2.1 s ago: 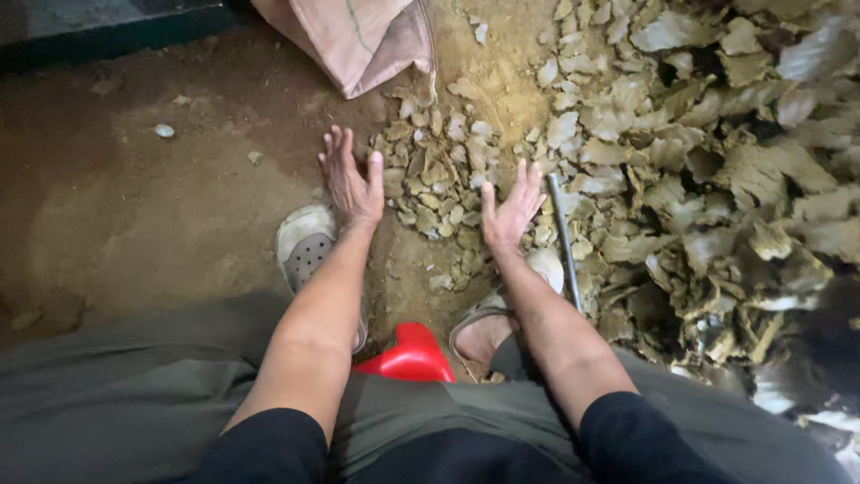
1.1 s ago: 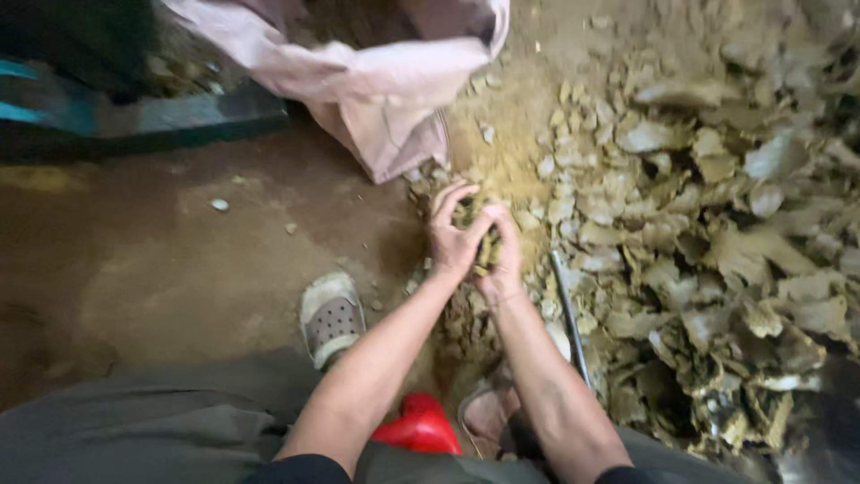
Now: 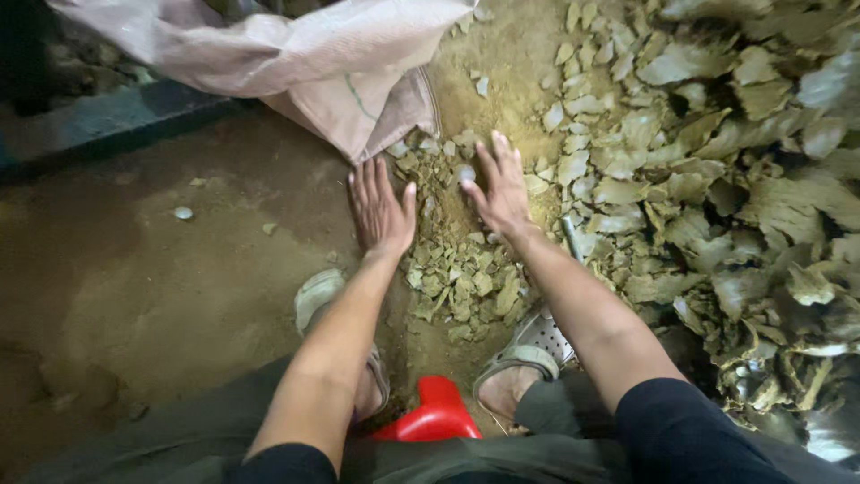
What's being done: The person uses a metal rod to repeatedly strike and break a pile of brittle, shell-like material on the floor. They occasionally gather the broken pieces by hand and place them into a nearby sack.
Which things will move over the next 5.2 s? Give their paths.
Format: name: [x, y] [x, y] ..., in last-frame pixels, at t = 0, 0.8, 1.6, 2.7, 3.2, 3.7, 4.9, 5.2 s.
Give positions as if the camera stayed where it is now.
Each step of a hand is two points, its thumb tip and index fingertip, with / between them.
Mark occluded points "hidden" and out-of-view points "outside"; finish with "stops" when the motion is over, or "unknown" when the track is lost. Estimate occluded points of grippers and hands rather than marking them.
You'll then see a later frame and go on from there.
handful of broken shell pieces: hidden hidden [450, 224] [431, 195] [405, 93] hidden hidden hidden
handful of broken shell pieces: hidden hidden hidden hidden hidden [449, 272] [432, 270] [441, 266]
left hand: [410, 187]/[377, 162] [426, 242]/[426, 214] [406, 269]/[364, 253] [444, 204]/[418, 182] [426, 101]/[373, 42] [227, 75]/[230, 73] [423, 229]/[414, 193] [369, 190]/[356, 167]
right hand: [463, 180]/[481, 142] [451, 341]/[428, 311] [480, 271]/[529, 266] [450, 194]/[447, 177] [439, 66]/[420, 27] outside [424, 225]/[420, 199] [433, 332]/[398, 319]

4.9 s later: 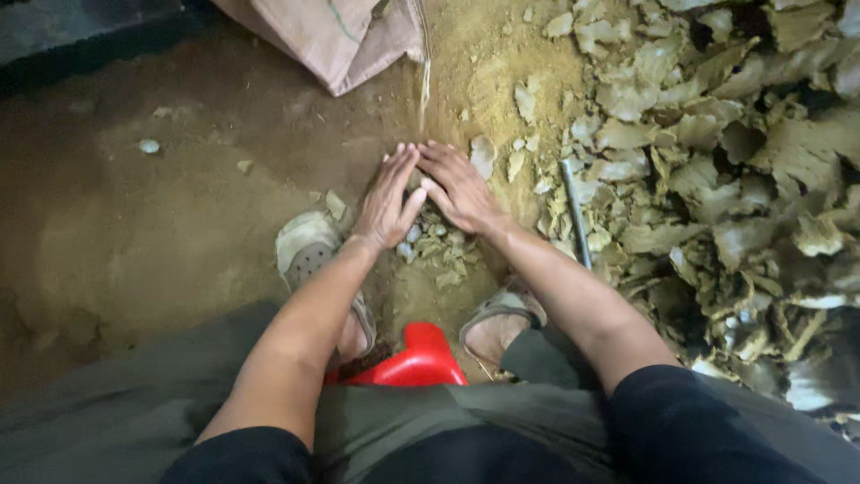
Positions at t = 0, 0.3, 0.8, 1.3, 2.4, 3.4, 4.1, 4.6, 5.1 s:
handful of broken shell pieces: [433, 226] [444, 220] [444, 220] [444, 220] [459, 130] hidden hidden hidden hidden
left hand: [420, 187]/[411, 148] [363, 144]/[348, 119] [390, 196]/[353, 172] [396, 183]/[344, 160] [459, 143]/[438, 119] outside [210, 291]/[154, 157] [204, 309]/[140, 178] [219, 317]/[165, 181]
right hand: [421, 183]/[417, 155] [429, 295]/[393, 281] [452, 295]/[411, 267] [473, 188]/[527, 165] [466, 139]/[458, 128] outside [410, 131]/[409, 104] [426, 271]/[403, 220] [406, 270]/[384, 241]

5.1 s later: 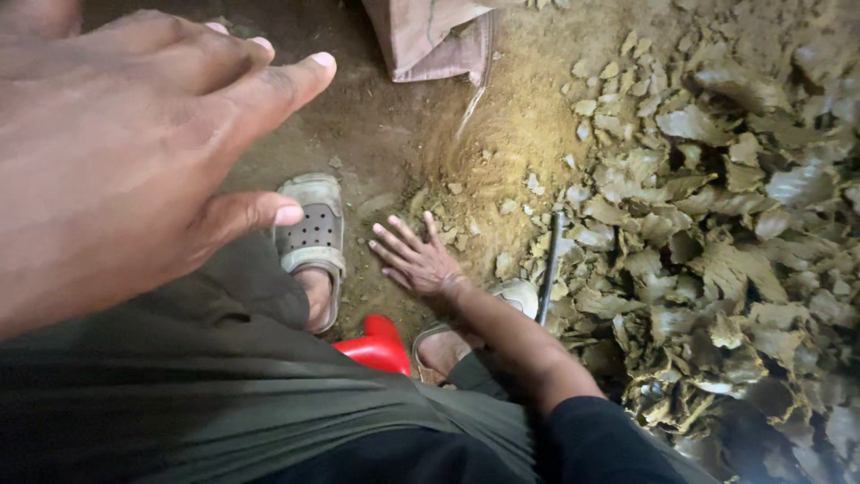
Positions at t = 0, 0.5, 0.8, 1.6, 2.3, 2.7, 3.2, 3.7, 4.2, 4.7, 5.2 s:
handful of broken shell pieces: hidden [426, 206] [426, 206] [408, 192] [405, 188] [408, 185] [411, 183] [415, 181] [419, 179] [412, 178] [421, 172]
left hand: [276, 210]/[303, 58] [282, 225]/[316, 49] [274, 221]/[311, 57] [284, 233]/[324, 72] [283, 233]/[324, 81] [278, 233]/[322, 81] [280, 240]/[323, 92] [274, 240]/[313, 89] [268, 236]/[318, 100] [290, 234]/[334, 83] [289, 260]/[339, 114]
right hand: [385, 267]/[376, 231] [402, 233]/[465, 192] [403, 228]/[442, 175] [401, 217]/[412, 175] [393, 229]/[386, 174] [398, 220]/[391, 182] [383, 231]/[395, 175] [395, 210]/[414, 159] [398, 203]/[412, 152] [392, 196]/[394, 152] [414, 182]/[422, 153]

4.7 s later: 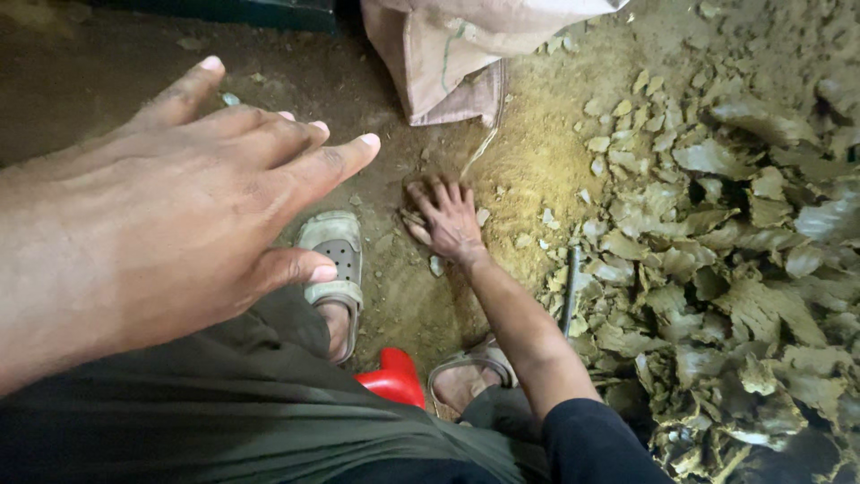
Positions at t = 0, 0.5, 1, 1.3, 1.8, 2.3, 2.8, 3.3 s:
handful of broken shell pieces: [427, 212] [437, 205] outside hidden hidden hidden hidden hidden
left hand: [320, 266]/[367, 138] [317, 290]/[370, 163] [297, 272]/[359, 159] [286, 259]/[338, 128] [283, 258]/[348, 139] [294, 269]/[359, 156] [305, 272]/[362, 165] [307, 275]/[366, 157]
right hand: [408, 227]/[411, 187] [429, 215]/[437, 188] [509, 2]/outside outside [440, 266]/[491, 214] [402, 234]/[456, 181] [378, 209]/[385, 161] [404, 237]/[411, 212]

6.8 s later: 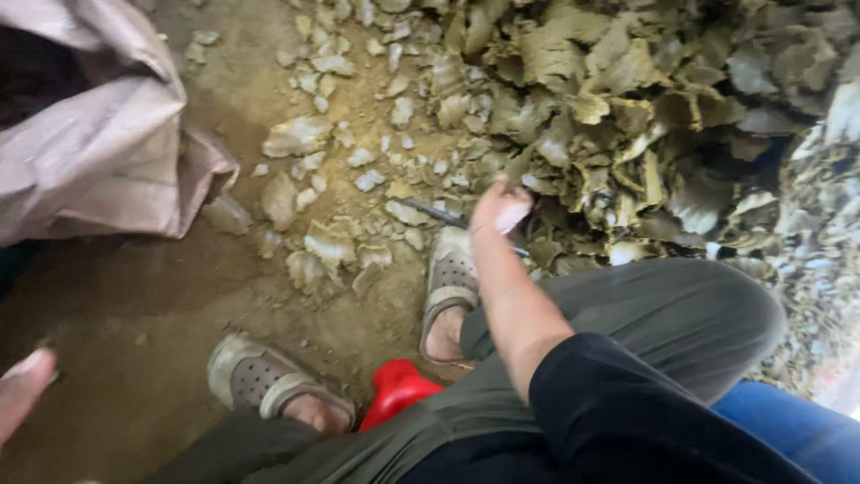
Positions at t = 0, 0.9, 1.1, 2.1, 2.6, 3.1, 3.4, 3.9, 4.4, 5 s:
metal rod: [454, 221] [454, 221] [454, 221] [523, 213] [507, 232] stops
small pile of large shell flakes: [320, 222] [320, 222] [320, 222] [320, 222] [320, 222] [320, 222] [320, 222] [320, 222] [338, 216] [341, 209]
left hand: [123, 442]/[70, 346] outside/[64, 395] outside/[67, 396] outside/[66, 409] outside/[42, 416] outside/[52, 412] [115, 482]/[78, 397] [133, 455]/[84, 358] [148, 463]/[98, 348] unknown
right hand: [501, 170]/[512, 182] [328, 209]/[341, 184] [370, 208]/[377, 192] [511, 210]/[518, 222] [444, 167]/[470, 159] [462, 158]/[495, 149] [436, 153]/[458, 138] [427, 102]/[458, 74] [334, 146]/[351, 134] [331, 18]/outside

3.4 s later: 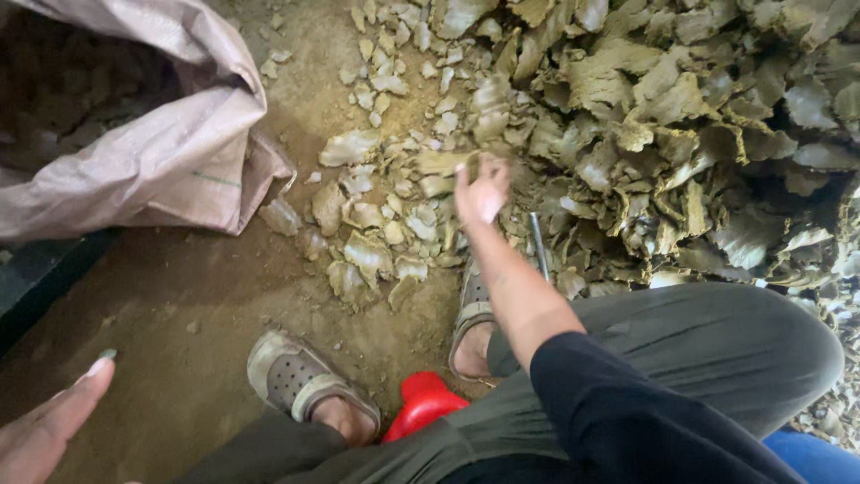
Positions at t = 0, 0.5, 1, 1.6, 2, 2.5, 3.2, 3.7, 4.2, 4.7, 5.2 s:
small pile of large shell flakes: [376, 215] [376, 215] [364, 221] [365, 215] [365, 215] [341, 230] [269, 204] [252, 224] [292, 275] [313, 306] [286, 303]
left hand: [137, 454]/[112, 369] [156, 430]/[123, 333] [172, 437]/[138, 323] unknown
right hand: [461, 168]/[483, 155] [456, 119]/[488, 94] [365, 153]/[381, 144] [371, 34]/outside [328, 96]/[327, 84] [326, 277]/[310, 246] [329, 30]/[354, 5] [304, 187]/[287, 169] [257, 272]/[236, 241] [322, 289]/[297, 251] [381, 102]/[402, 74]

